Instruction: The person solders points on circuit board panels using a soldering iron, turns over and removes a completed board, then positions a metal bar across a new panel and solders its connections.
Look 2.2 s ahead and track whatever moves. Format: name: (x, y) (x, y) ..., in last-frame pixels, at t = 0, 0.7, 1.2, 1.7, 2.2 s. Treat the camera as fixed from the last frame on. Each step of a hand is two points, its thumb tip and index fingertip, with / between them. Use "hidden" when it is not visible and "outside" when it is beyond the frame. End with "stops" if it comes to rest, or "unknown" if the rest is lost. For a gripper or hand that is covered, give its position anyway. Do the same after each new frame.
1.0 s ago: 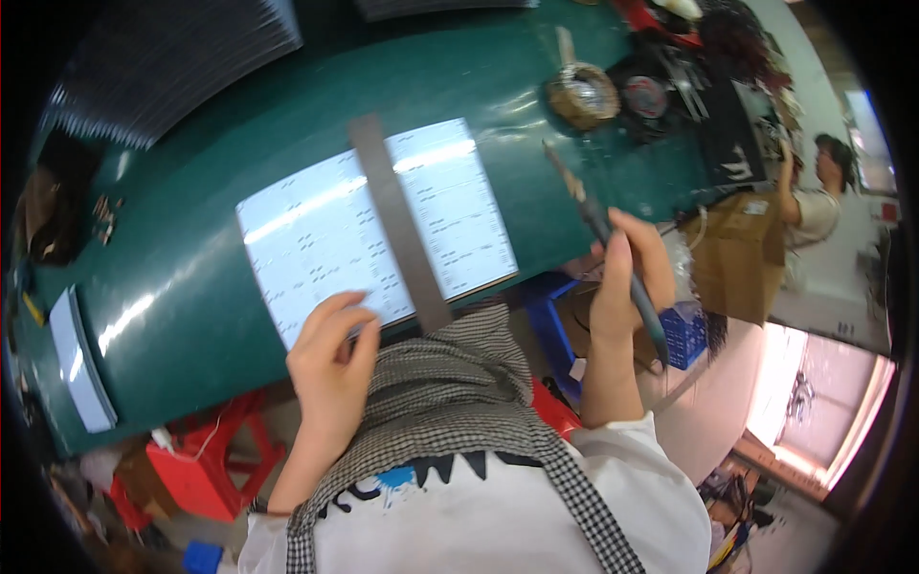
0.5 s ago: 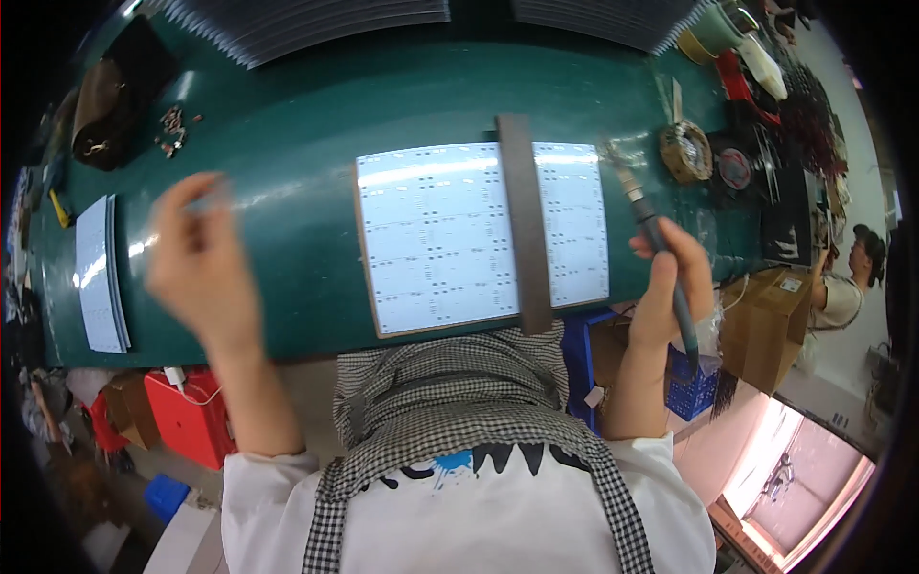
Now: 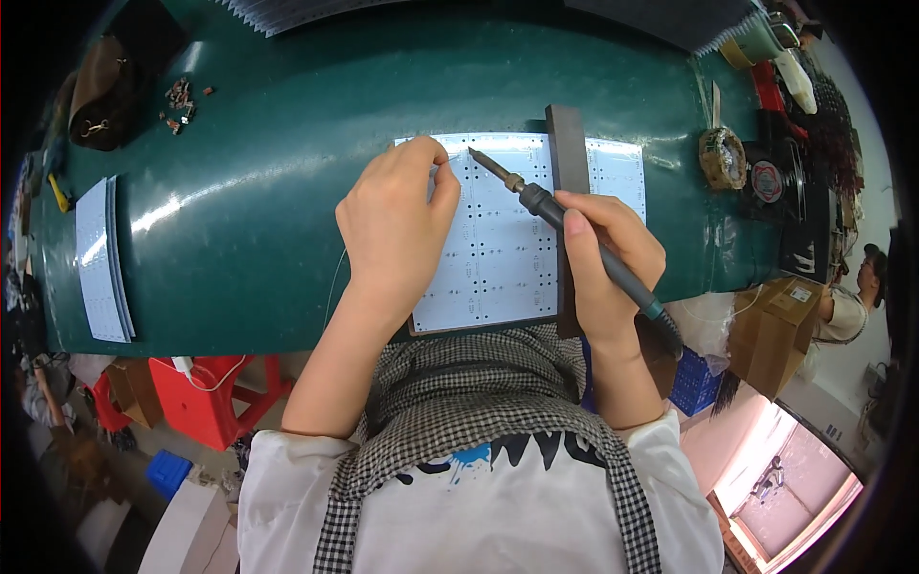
gray soldering iron: (566, 224) (560, 244) (562, 265) (555, 282) (576, 258)
thin solder wire: (342, 258) (344, 263) (354, 291) (353, 299) hidden
left hand: (439, 169)/(433, 169) (444, 176)/(439, 171) (441, 207)/(437, 203) (445, 210)/(443, 202) (441, 224)/(436, 214)
right hand: (565, 217)/(564, 196) (554, 235)/(555, 213) (560, 257)/(563, 238) (551, 273)/(554, 253) (586, 269)/(586, 246)

